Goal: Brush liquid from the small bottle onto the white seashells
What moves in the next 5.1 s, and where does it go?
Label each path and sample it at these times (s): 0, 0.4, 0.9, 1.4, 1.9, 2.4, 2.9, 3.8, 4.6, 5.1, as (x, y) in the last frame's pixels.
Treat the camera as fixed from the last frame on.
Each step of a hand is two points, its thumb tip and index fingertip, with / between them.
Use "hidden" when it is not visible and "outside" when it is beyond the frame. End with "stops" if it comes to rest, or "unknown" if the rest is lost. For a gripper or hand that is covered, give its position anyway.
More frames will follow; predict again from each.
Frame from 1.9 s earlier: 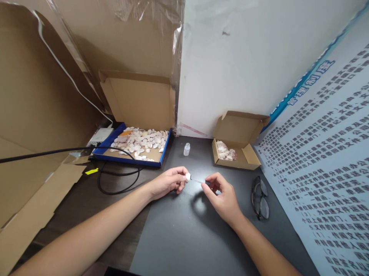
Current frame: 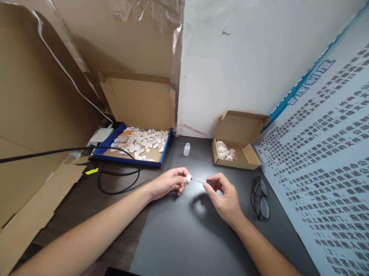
thin brush with black cap handle: (205, 182) (205, 182) (205, 182) (205, 181) (204, 183) (204, 182) (202, 185) stops
right hand: (204, 183)/(207, 184) (204, 182)/(207, 184) (204, 182)/(207, 184) (206, 181)/(209, 183) (204, 183)/(208, 184) (204, 182)/(206, 184) (198, 188)/(206, 187) (196, 192)/(205, 192) (198, 190)/(205, 191) (201, 188)/(208, 190)

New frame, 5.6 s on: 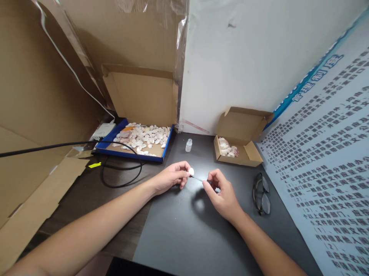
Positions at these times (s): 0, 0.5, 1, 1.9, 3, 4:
thin brush with black cap handle: (204, 182) (206, 178) (207, 181) (208, 180) (210, 173) (208, 178)
right hand: (204, 182)/(209, 184) (206, 179)/(211, 181) (204, 182)/(210, 182) (206, 180)/(212, 181) (208, 175)/(211, 173) (211, 171)/(209, 176)

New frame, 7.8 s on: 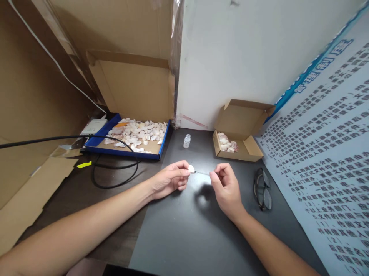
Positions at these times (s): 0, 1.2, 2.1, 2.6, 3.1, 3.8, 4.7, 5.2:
thin brush with black cap handle: (209, 176) (211, 175) (210, 177) (209, 176) (209, 177) (205, 175) (200, 177) (200, 177)
right hand: (212, 171)/(217, 175) (210, 174)/(217, 176) (210, 175)/(216, 177) (209, 176)/(216, 177) (209, 176)/(216, 177) (206, 175)/(213, 178) (197, 183)/(205, 182) (199, 181)/(204, 179)

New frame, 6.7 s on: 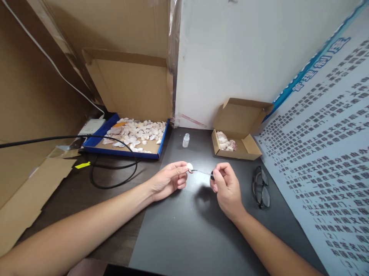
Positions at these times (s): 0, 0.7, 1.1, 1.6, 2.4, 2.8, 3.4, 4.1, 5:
small white seashell: (190, 167) (190, 168) (189, 167) (189, 169) (190, 172) stops
left hand: (191, 170)/(188, 171) (190, 169)/(188, 170) (190, 167)/(187, 170) (191, 170)/(189, 171) (192, 175)/(190, 175) (195, 177)/(191, 176) (193, 175)/(191, 175) stops
right hand: (213, 169)/(216, 174) (211, 173)/(217, 176) (210, 174)/(215, 174) (211, 175)/(215, 176) (210, 175)/(215, 175) (210, 176)/(216, 176) stops

